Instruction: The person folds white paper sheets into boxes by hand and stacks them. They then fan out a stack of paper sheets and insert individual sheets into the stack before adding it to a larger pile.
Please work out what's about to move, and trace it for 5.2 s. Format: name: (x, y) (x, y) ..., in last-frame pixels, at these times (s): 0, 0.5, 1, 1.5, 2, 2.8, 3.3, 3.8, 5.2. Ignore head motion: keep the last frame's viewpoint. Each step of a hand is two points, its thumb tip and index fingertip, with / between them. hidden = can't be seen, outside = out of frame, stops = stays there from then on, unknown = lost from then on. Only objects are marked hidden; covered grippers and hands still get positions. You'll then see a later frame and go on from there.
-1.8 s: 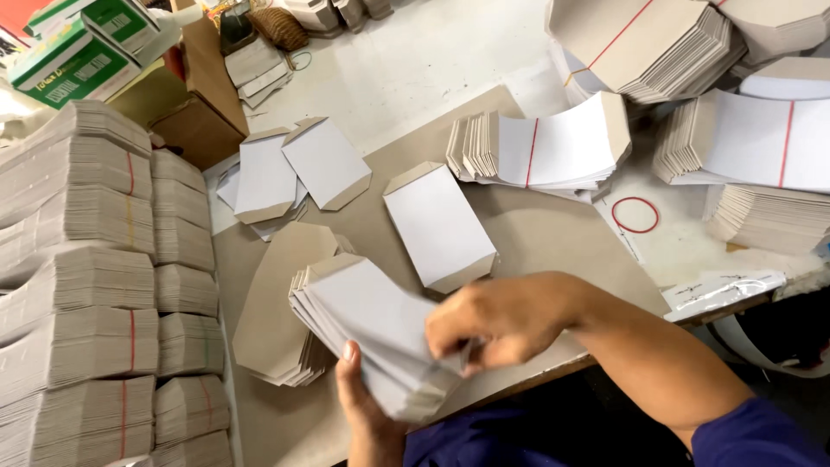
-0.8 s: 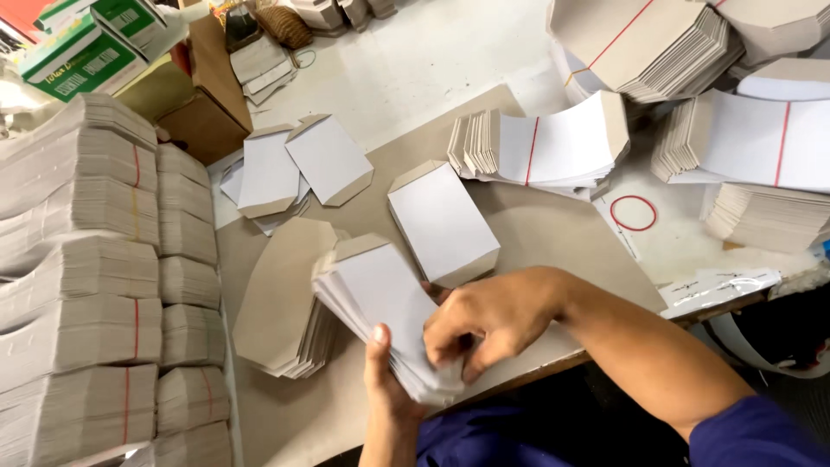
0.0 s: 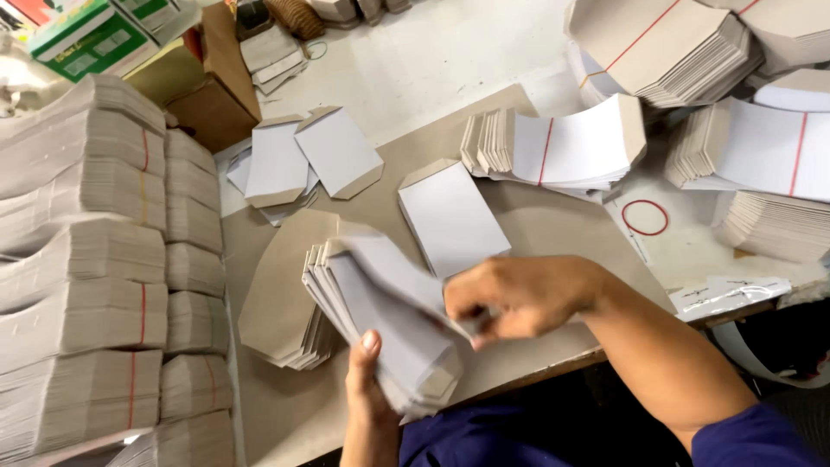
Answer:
stack of white folded paper sheets: (386, 331) (399, 338) (396, 308) (382, 334) (428, 340) (409, 316) (390, 330) (435, 348) (383, 346)
small pile of white folded sheets: (453, 221) (453, 221) (453, 221) (453, 221) (453, 221) (453, 221) (447, 227) (431, 211) (444, 229)
left hand: (375, 341)/(400, 301) (393, 366)/(416, 302) (390, 330)/(426, 300) (373, 355)/(405, 303) (412, 350)/(444, 305) (403, 340)/(431, 296) (386, 355)/(404, 296) (410, 359)/(457, 317) (373, 362)/(398, 302)
right hand: (471, 340)/(466, 322) (461, 280)/(447, 252) (480, 386)/(459, 372) (473, 282)/(454, 269) (460, 336)/(453, 315) (487, 374)/(468, 360) (472, 290)/(458, 276) (459, 338)/(453, 313) (469, 313)/(454, 300)

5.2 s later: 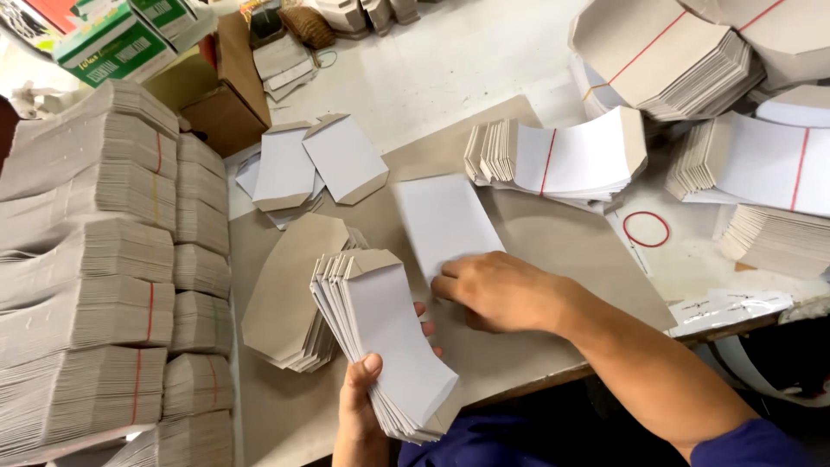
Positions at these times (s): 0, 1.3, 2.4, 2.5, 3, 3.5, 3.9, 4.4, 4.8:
stack of white folded paper sheets: (385, 341) (360, 330) (371, 328) (376, 341) (419, 337) (430, 319) (424, 329) (438, 334) (437, 331)
small pile of white folded sheets: (447, 227) (426, 225) (418, 205) (411, 224) (532, 228) (494, 233) (484, 250) (496, 258) (511, 243)
left hand: (374, 356)/(401, 299) (347, 346)/(377, 284) (351, 355)/(388, 282) (342, 362)/(392, 279) (374, 372)/(449, 288) (418, 358)/(448, 295) (427, 374)/(450, 299) (441, 380)/(469, 312) (438, 370)/(467, 304)
right hand: (471, 311)/(457, 298) (464, 311)/(459, 296) (455, 301)/(437, 282) (460, 302)/(449, 288) (496, 314)/(449, 314) (474, 325)/(430, 311) (474, 328)/(430, 315) (486, 333)/(456, 324) (497, 317)/(461, 303)

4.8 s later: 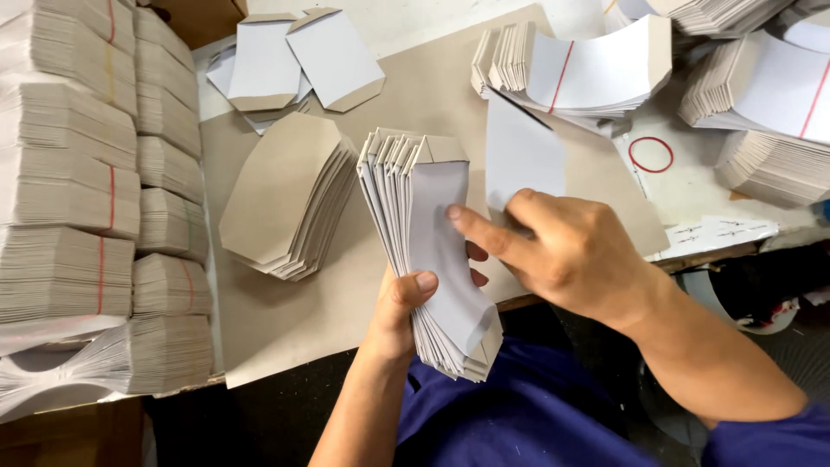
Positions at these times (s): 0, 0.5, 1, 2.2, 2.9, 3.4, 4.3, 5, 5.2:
stack of white folded paper sheets: (432, 246) (435, 247) (443, 248) (518, 261) (530, 322) (497, 238) (460, 216) (441, 190) (422, 189)
small pile of white folded sheets: (524, 153) (511, 165) (536, 167) hidden hidden hidden hidden hidden hidden
stack of brown-backed paper sheets: (288, 195) (288, 195) (288, 195) (288, 195) (288, 195) (288, 195) (288, 195) (301, 220) (282, 249)
left hand: (434, 281)/(463, 225) (436, 284)/(466, 234) (451, 286)/(473, 231) (511, 347)/(483, 205) (473, 311)/(472, 269) (449, 293)/(380, 191) (354, 184)/(368, 194) (303, 249)/(250, 232) (276, 269)/(238, 242)
right hand: (496, 236)/(462, 217) (479, 266)/(455, 229) (488, 264)/(477, 237) (553, 239)/(542, 221) (610, 328)/(593, 287) (568, 255)/(571, 147) (560, 189)/(546, 148) (495, 155)/(500, 127) (481, 151)/(488, 122)

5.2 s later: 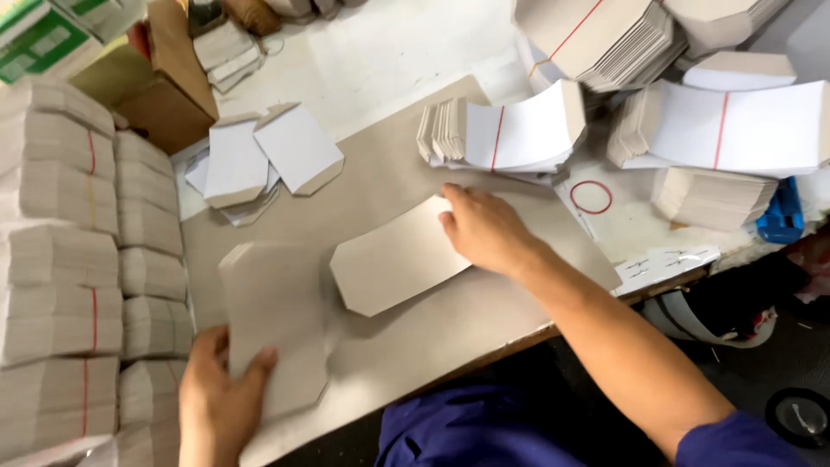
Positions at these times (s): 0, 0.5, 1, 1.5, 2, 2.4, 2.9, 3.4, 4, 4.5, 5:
stack of white folded paper sheets: (399, 256) (380, 240) (380, 240) (380, 240) (391, 254) (367, 251) (409, 297) (408, 310) (396, 308) (427, 316) (431, 305)
stack of brown-backed paper sheets: (276, 331) (435, 304) (428, 316) (436, 324) (384, 237) hidden hidden hidden hidden hidden hidden
left hand: (272, 351)/(236, 330) (379, 352)/(382, 330) (401, 378)/(318, 308) (396, 349)/(360, 346) (342, 234)/(307, 230) (338, 261)/(328, 241) (368, 323)/(332, 259) (373, 341)/(324, 269) (376, 297)/(336, 283) (381, 348)/(336, 272) (388, 360)/(345, 271)
right hand: (445, 216)/(448, 189) (478, 336)/(452, 238) (496, 328)/(475, 231) (481, 308)/(495, 268) (404, 199)/(428, 172) (404, 208)/(426, 176) (475, 301)/(452, 240) (480, 316)/(449, 233) (438, 322)/(444, 279) (491, 323)/(468, 244) (515, 319)/(475, 240)

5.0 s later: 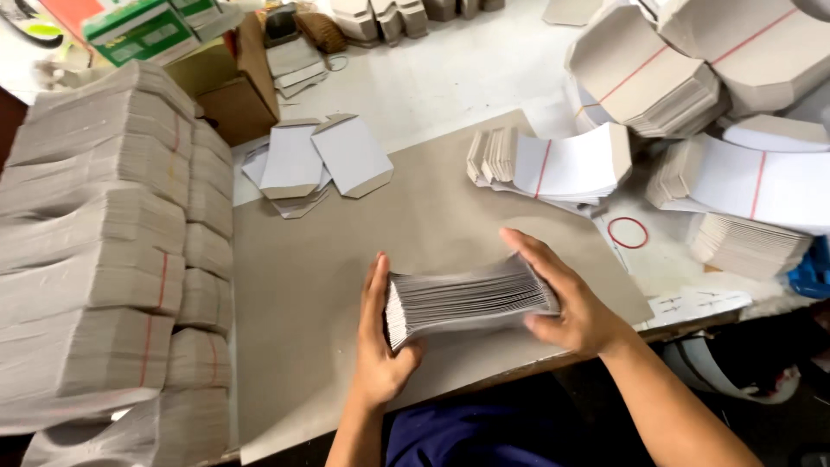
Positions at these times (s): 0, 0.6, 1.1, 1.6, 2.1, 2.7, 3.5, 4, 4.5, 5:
stack of white folded paper sheets: (467, 301) (467, 289) (510, 298) (466, 274) (445, 306) (466, 291) (433, 256) (423, 254) (453, 243) (461, 215)
left hand: (417, 350)/(386, 263) (447, 321)/(383, 269) (480, 341)/(442, 311) (437, 310)/(380, 258) (395, 349)/(356, 271) (402, 303)/(385, 286) (327, 224)/(358, 225) (340, 231)/(359, 234) (365, 222)/(383, 221) (406, 218)/(379, 187)
right hand: (541, 327)/(512, 247) (512, 299)/(527, 231) (527, 281)/(556, 246) (516, 293)/(524, 234) (515, 332)/(495, 258) (554, 248)/(521, 243) (511, 243)/(498, 173) (458, 245)/(467, 173) (477, 238)/(482, 183) (490, 225)/(502, 158)

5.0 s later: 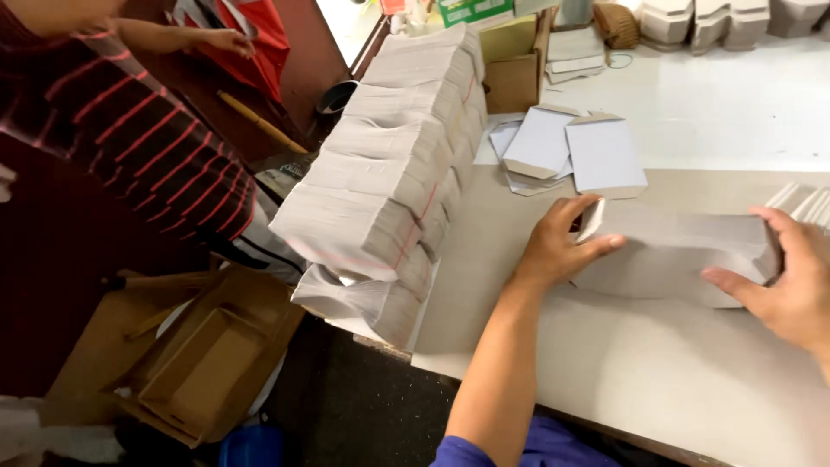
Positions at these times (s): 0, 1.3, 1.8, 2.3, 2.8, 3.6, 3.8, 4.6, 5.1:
stack of white folded paper sheets: (674, 253) (616, 247) (607, 251) (528, 248) (584, 264) (587, 254) (591, 251) (601, 245) (607, 241)
left hand: (615, 233)/(591, 194) (561, 239)/(541, 204) (529, 236)/(530, 225) (516, 189)/(547, 195) (582, 188)/(618, 225) (610, 182)/(644, 226) (615, 183)/(649, 230) (616, 198)/(649, 237) (628, 219)/(655, 252)
right hand: (703, 277)/(758, 210) (694, 236)/(690, 211) (748, 222)/(707, 220) (721, 255)/(714, 203) (664, 323)/(670, 228) (670, 322)/(674, 234) (671, 315)/(687, 223) (659, 321)/(709, 222) (695, 305)/(739, 215)

